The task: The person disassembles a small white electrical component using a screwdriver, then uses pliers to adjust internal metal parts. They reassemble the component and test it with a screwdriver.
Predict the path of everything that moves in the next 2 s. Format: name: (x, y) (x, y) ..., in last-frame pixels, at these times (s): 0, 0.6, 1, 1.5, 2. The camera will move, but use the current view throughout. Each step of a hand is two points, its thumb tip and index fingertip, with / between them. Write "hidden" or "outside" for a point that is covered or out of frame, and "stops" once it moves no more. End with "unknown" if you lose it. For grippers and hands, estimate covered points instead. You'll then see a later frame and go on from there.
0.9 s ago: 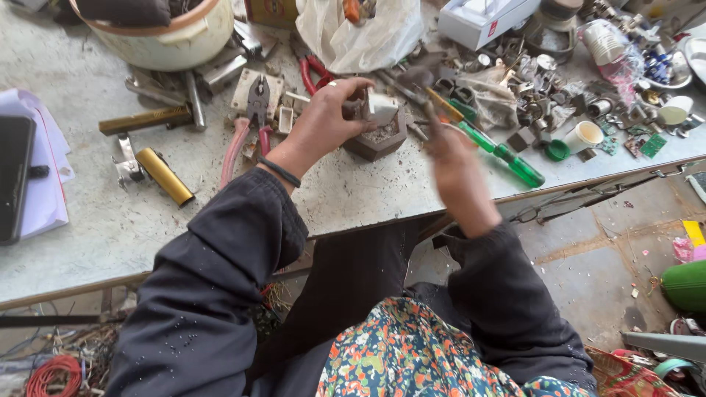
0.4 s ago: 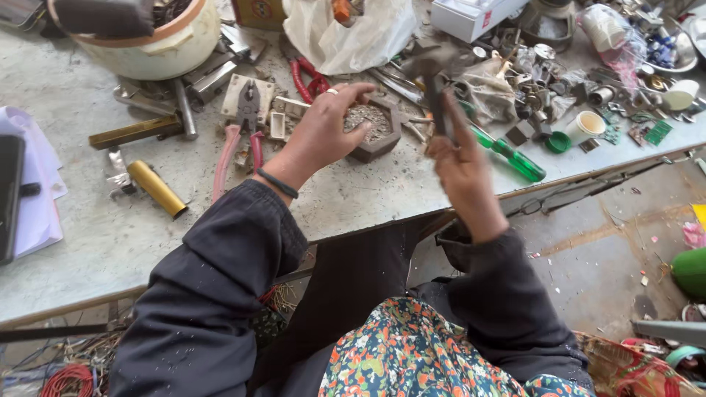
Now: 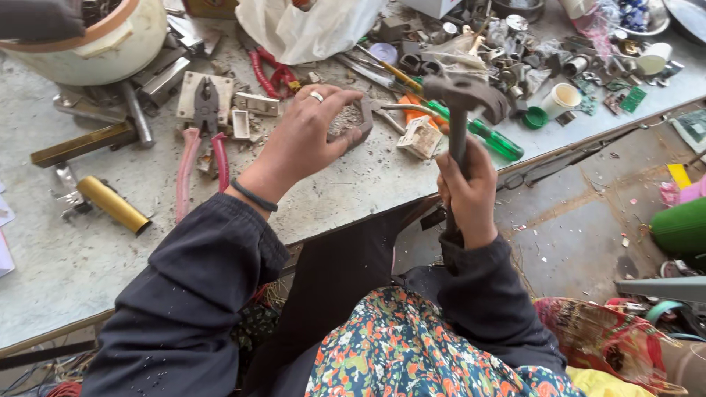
claw hammer: (458, 138) (467, 210) (461, 206) (475, 208) (455, 209)
small white electrical component: (420, 137) (429, 151) (434, 161) (408, 120) (335, 102)
left hand: (361, 134)/(361, 94) (413, 162)/(441, 118) (427, 181)/(447, 137) (407, 149)/(412, 98) (327, 124)/(332, 74)
right hand: (442, 158)/(448, 133) (457, 233)/(477, 199) (449, 229)/(473, 193) (461, 233)/(486, 195) (444, 234)/(465, 192)

